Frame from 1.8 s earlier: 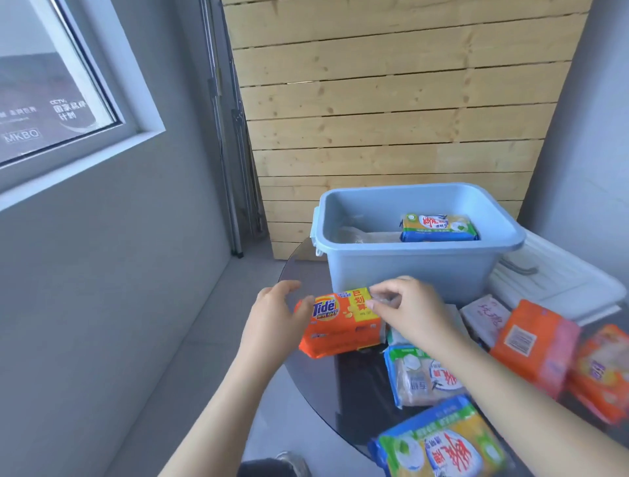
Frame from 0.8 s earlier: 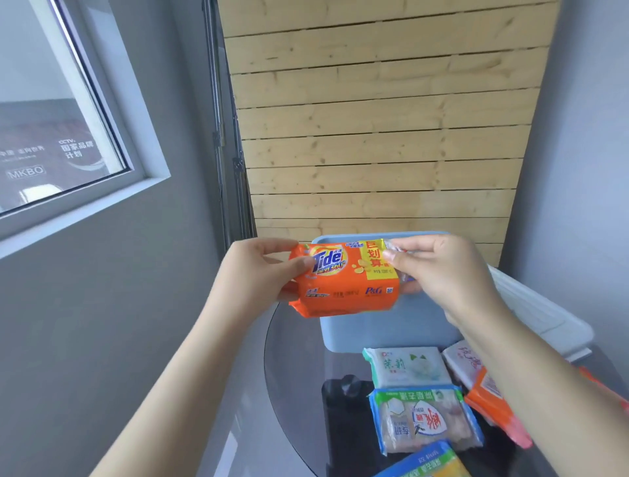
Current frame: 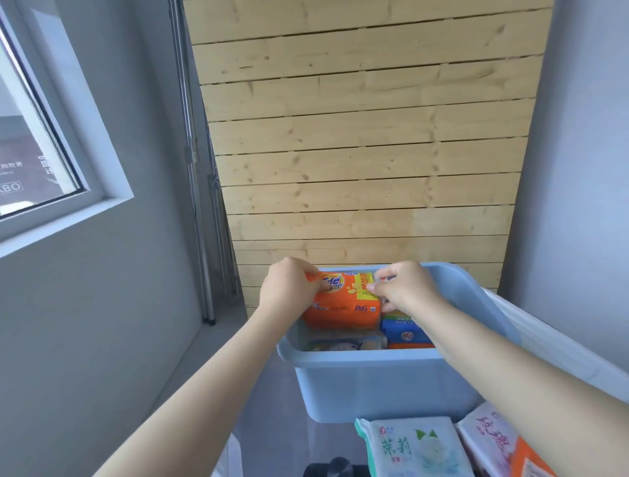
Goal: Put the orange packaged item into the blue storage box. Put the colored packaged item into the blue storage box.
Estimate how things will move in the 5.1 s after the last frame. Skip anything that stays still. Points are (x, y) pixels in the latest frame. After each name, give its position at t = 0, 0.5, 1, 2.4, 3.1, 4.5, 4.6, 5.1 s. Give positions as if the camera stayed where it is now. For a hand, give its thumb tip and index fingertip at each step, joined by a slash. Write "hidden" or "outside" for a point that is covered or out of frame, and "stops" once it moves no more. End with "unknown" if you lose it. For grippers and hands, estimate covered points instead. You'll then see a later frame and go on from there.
yellow soap pack with blue-green edges: outside outside outside outside outside (385, 362) (380, 334) (353, 327)
beige soap pack with blue-green edges: outside outside outside outside outside (374, 387) (373, 363) hidden
left hand: (331, 280)/(322, 274) (333, 292)/(324, 280) (359, 334)/(367, 327) outside outside (351, 332)/(350, 334) (354, 305)/(353, 313) (336, 314)/(324, 299)
right hand: (364, 287)/(368, 284) (360, 295)/(362, 278) (410, 336)/(401, 328) outside outside/(449, 443) (420, 328)/(424, 292) (411, 298)/(419, 273) (367, 316)/(374, 326)

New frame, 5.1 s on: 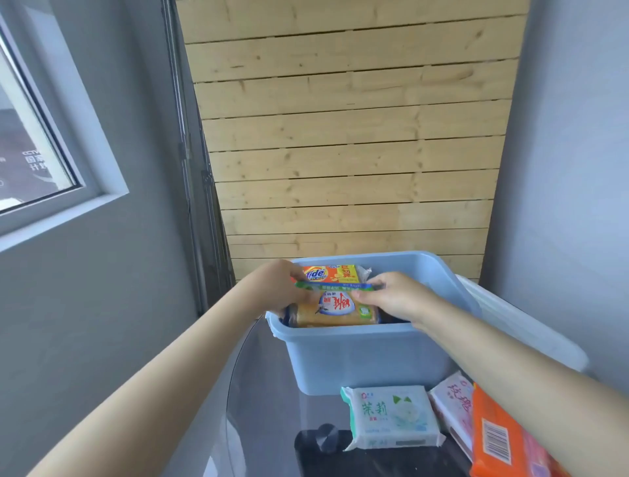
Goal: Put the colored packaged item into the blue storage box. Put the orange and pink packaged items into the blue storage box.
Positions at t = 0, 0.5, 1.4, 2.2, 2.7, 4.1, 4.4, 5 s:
orange and pink soap pack with barcode: (509, 441) (509, 441) (509, 441) (547, 435) (609, 459) (411, 286) (410, 309) (407, 310)
orange and pink soap pack with logo: (558, 467) (558, 467) (558, 467) (558, 467) outside (418, 315) hidden hidden
left hand: (320, 293)/(310, 281) (321, 310)/(312, 301) (377, 353)/(384, 360) (511, 429)/(501, 424) (562, 440)/(530, 447) (386, 277)/(375, 269) (391, 305)/(381, 301) (395, 294)/(385, 295)
right hand: (347, 294)/(354, 304) (338, 304)/(362, 307) (427, 380)/(420, 375) (513, 389)/(523, 367) (569, 407)/(590, 424) (424, 271)/(430, 270) (403, 298)/(418, 292) (409, 297)/(408, 285)

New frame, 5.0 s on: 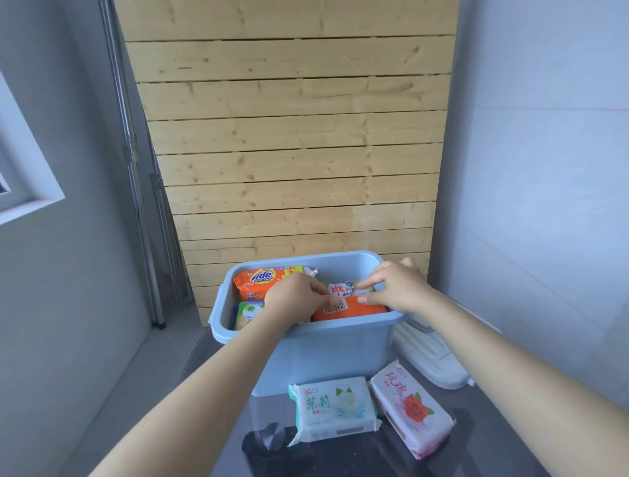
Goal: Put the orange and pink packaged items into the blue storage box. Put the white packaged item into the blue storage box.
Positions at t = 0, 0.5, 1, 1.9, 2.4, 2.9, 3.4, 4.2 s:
white and green soap pack: (334, 409) (334, 409) (337, 411) (416, 397) (421, 404) (410, 394) (351, 262) (345, 271)
white and pink rose soap pack: (412, 407) (412, 407) (412, 407) (412, 407) (421, 446) (421, 451) (351, 291) (346, 292)
left hand: (339, 293)/(331, 295) (328, 353)/(342, 356) (320, 400)/(305, 378) (397, 373)/(398, 342) (404, 378)/(389, 387) (390, 380)/(385, 407) (329, 250)/(325, 273) (334, 257)/(307, 253)
right hand: (352, 295)/(353, 284) (371, 368)/(365, 365) (357, 401)/(367, 391) (443, 409)/(442, 404) (447, 405)/(447, 406) (443, 377)/(432, 385) (373, 245)/(371, 261) (357, 251)/(381, 264)

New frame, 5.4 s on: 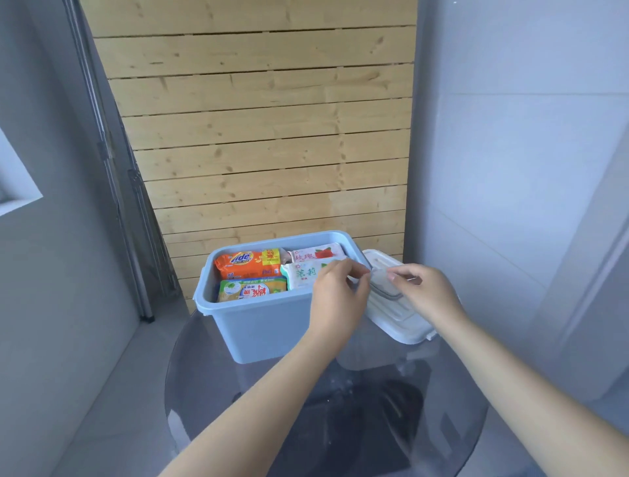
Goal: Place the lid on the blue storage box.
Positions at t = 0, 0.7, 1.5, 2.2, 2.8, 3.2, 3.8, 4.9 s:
white plastic lid with handle: (396, 303) (403, 293) (471, 263) (322, 246) (286, 260) (291, 264) stops
left hand: (364, 274)/(367, 276) (406, 317)/(388, 304) (459, 293)/(427, 270) (286, 248)/(271, 234) (202, 263)/(200, 293) (207, 275)/(199, 289) (214, 275)/(210, 267) (211, 277)/(205, 259)
right hand: (387, 273)/(382, 270) (434, 302)/(452, 290) (517, 285)/(546, 274) (388, 252)/(391, 243) (357, 236)/(356, 229) (347, 239)/(351, 230) (348, 247)/(349, 256) (358, 249)/(366, 257)

